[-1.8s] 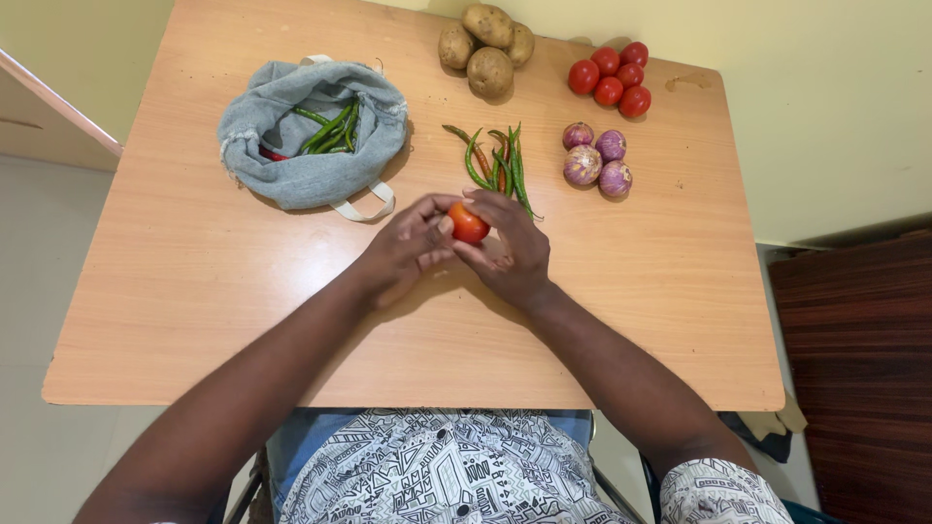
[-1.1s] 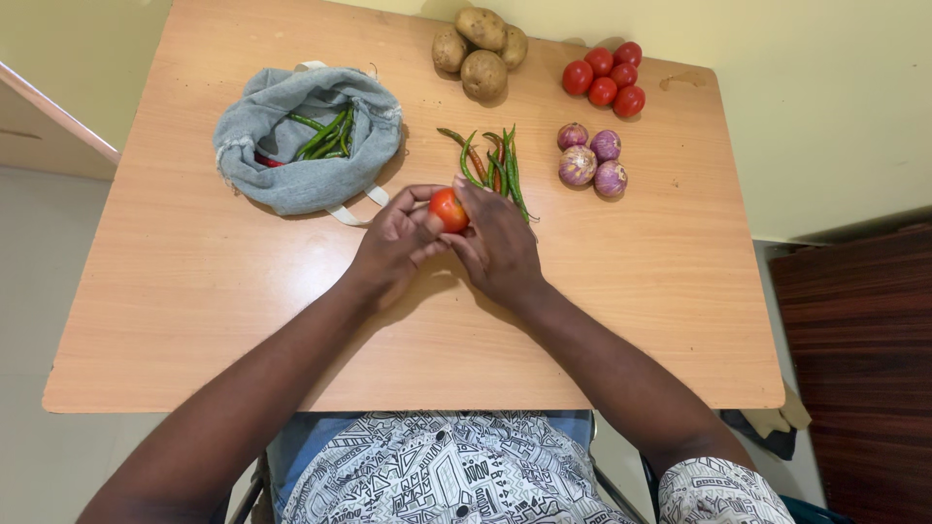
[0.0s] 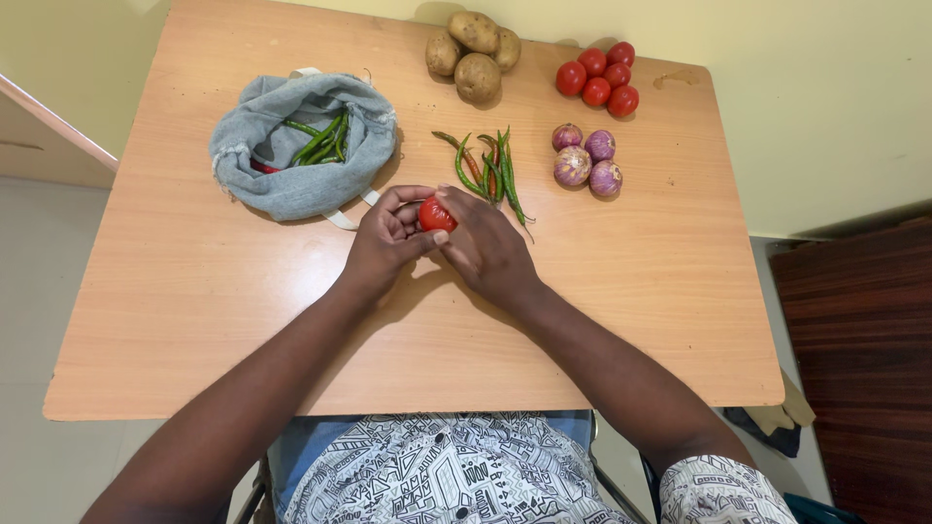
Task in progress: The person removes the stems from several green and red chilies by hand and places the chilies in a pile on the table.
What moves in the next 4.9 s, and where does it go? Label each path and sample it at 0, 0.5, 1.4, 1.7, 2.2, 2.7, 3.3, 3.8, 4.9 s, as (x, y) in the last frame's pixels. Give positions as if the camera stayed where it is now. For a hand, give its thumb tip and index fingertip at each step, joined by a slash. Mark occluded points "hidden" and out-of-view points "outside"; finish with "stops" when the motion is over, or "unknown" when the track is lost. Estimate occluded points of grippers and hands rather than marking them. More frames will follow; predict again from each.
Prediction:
red tomato: (437, 215) (450, 230) (442, 224) (432, 213) (439, 218) (442, 220) (442, 227) (445, 204) (455, 195)
left hand: (440, 236)/(432, 198) (447, 238)/(447, 213) (449, 247)/(442, 210) (444, 239)/(437, 202) (439, 231)/(440, 201) (437, 227)/(441, 206) (440, 235)/(443, 211) (439, 208)/(450, 197) (454, 212)/(450, 184)
right hand: (439, 246)/(443, 195) (440, 244)/(446, 195) (441, 256)/(442, 198) (440, 241)/(436, 201) (440, 245)/(447, 204) (448, 242)/(448, 204) (439, 255)/(444, 190) (444, 228)/(453, 181) (449, 217)/(457, 167)

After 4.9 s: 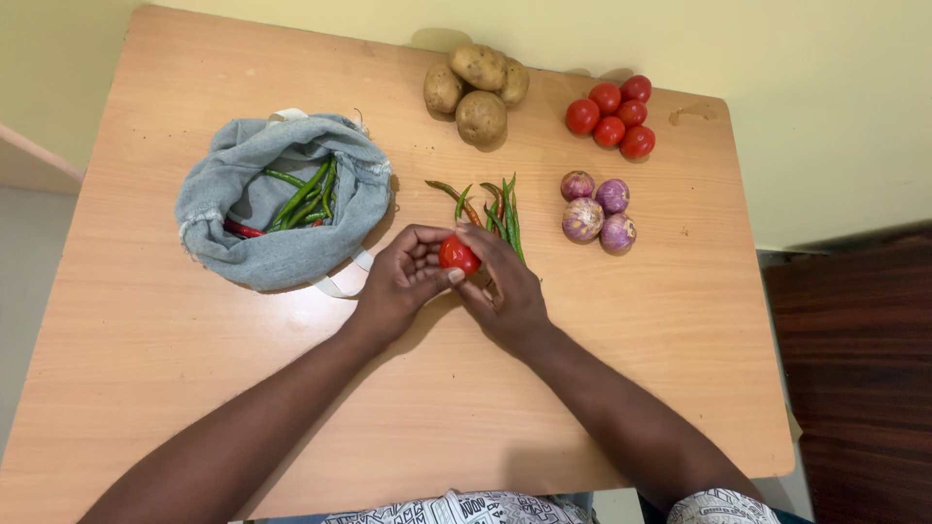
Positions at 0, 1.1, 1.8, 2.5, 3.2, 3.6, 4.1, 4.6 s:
red tomato: (460, 256) (456, 267) (452, 265) (453, 257) (472, 273) (473, 278) stops
left hand: (459, 274)/(454, 239) (463, 290)/(448, 249) (458, 277)/(446, 253) (458, 266)/(443, 241) (476, 284)/(462, 257) (477, 287)/(463, 262) (476, 296)/(472, 260) (465, 295)/(465, 261)
right hand: (454, 280)/(464, 232) (450, 292)/(460, 234) outside outside outside outside (481, 418)/(463, 394) (461, 303)/(471, 253)

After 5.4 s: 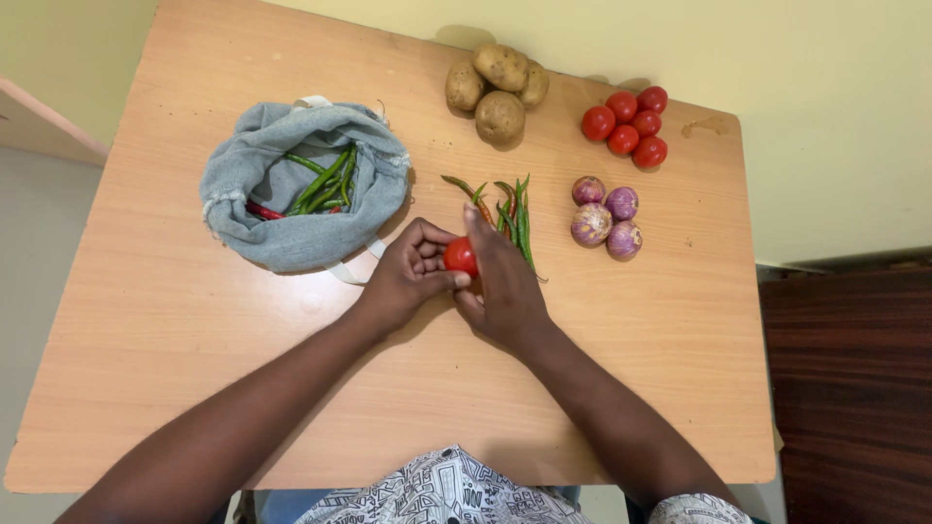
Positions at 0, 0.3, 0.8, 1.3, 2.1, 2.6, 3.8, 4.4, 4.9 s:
left hand: (464, 275)/(457, 243) (464, 274)/(468, 249) (468, 282)/(466, 255) (461, 273)/(473, 253) (465, 275)/(476, 248) (462, 291)/(462, 244) (458, 278)/(460, 243) (461, 288)/(462, 251) (466, 301)/(454, 248)
right hand: (459, 281)/(469, 218) (458, 286)/(471, 228) (457, 289)/(463, 241) (461, 281)/(475, 243) (462, 285)/(473, 233) (461, 285)/(463, 248) (459, 287)/(472, 229) (462, 295)/(464, 243) (459, 296)/(468, 234)

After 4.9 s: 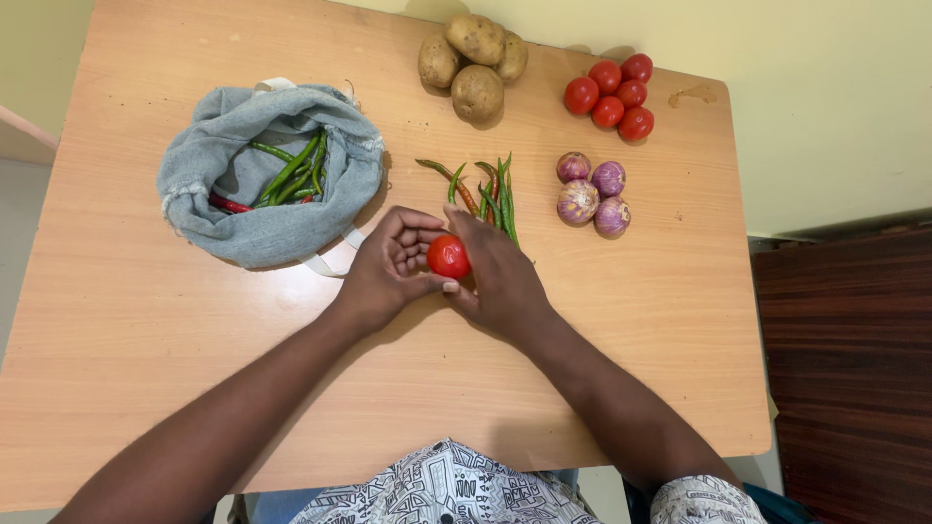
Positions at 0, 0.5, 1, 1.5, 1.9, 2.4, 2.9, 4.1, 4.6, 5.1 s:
red tomato: (449, 258) (450, 258) (444, 268) (447, 247) (440, 240) (441, 267) (435, 243) (438, 242) (443, 255) (454, 264)
left hand: (451, 285)/(436, 231) (449, 287)/(442, 228) (450, 286)/(451, 244) (447, 274)/(437, 224) (444, 258)/(435, 224) (456, 287)/(452, 249) (440, 256)/(436, 234) (439, 251)/(451, 232) (448, 277)/(449, 239) (447, 280)/(457, 244)
right hand: (444, 281)/(449, 216) (447, 282)/(451, 212) (440, 286)/(438, 226) (442, 269)/(442, 220) (443, 269)/(453, 217) (450, 277)/(438, 231) (440, 273)/(442, 221) (448, 263)/(446, 238) (449, 276)/(443, 222) (442, 290)/(450, 215)

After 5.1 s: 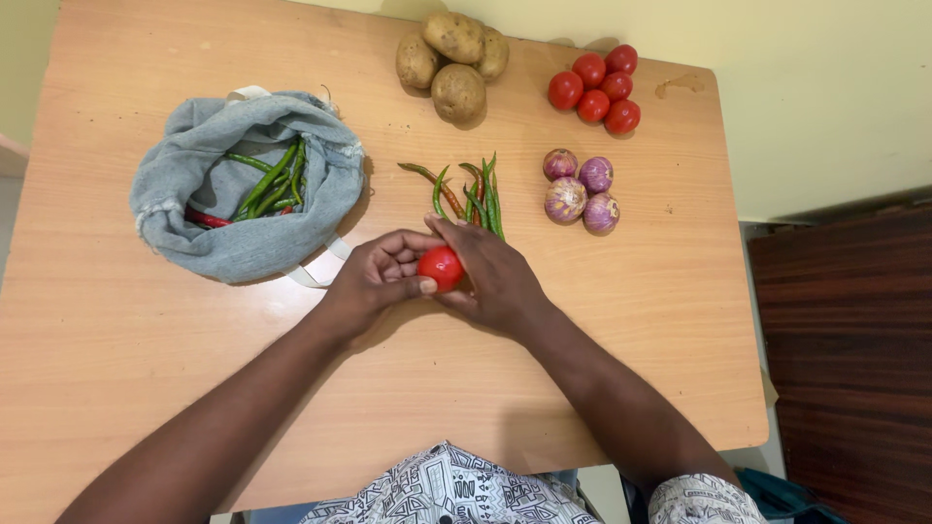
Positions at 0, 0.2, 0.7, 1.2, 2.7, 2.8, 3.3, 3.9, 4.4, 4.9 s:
left hand: (433, 284)/(443, 247) (424, 269)/(434, 234) (433, 281)/(448, 248) (432, 291)/(439, 234) (433, 296)/(428, 244) (426, 276)/(423, 236) (433, 296)/(435, 245) (431, 287)/(426, 235) (436, 280)/(437, 245) (434, 283)/(439, 241)
right hand: (430, 294)/(433, 219) (427, 286)/(437, 223) (431, 290)/(438, 221) (431, 287)/(430, 220) (432, 297)/(429, 222) (437, 289)/(433, 222) (428, 299)/(423, 232) (435, 289)/(433, 221) (439, 281)/(440, 249) (443, 284)/(438, 226)

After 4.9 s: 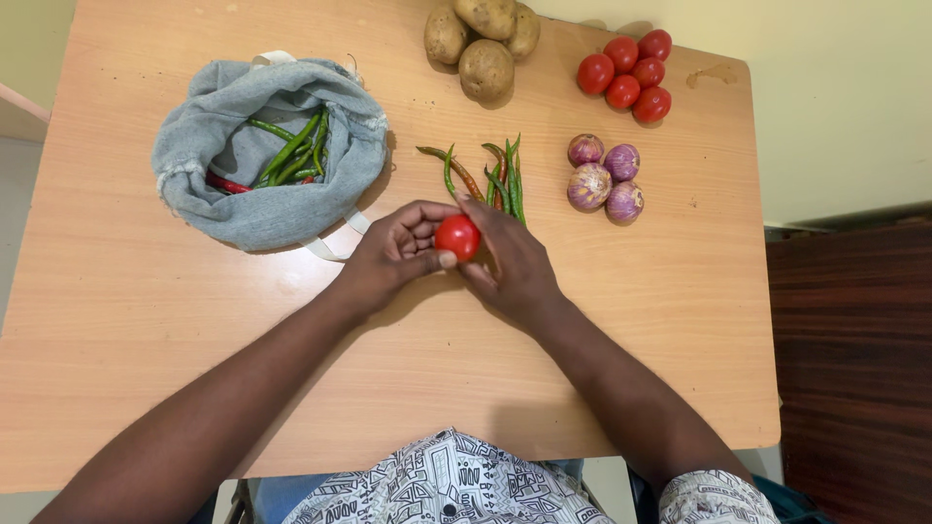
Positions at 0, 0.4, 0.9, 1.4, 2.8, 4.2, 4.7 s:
red tomato: (457, 239) (460, 242) (451, 233) (455, 241) (432, 219) (696, 106) (685, 97)
left hand: (450, 261)/(457, 219) (452, 273)/(452, 219) (449, 261)/(445, 206) (450, 271)/(450, 227) (431, 227)/(443, 194) (453, 243)/(445, 215) (451, 240)/(450, 226)
right hand: (459, 264)/(459, 202) (456, 267)/(459, 198) (452, 265)/(459, 202) (449, 268)/(458, 199) (437, 275)/(446, 211) (663, 128)/(718, 94) (664, 109)/(691, 86)

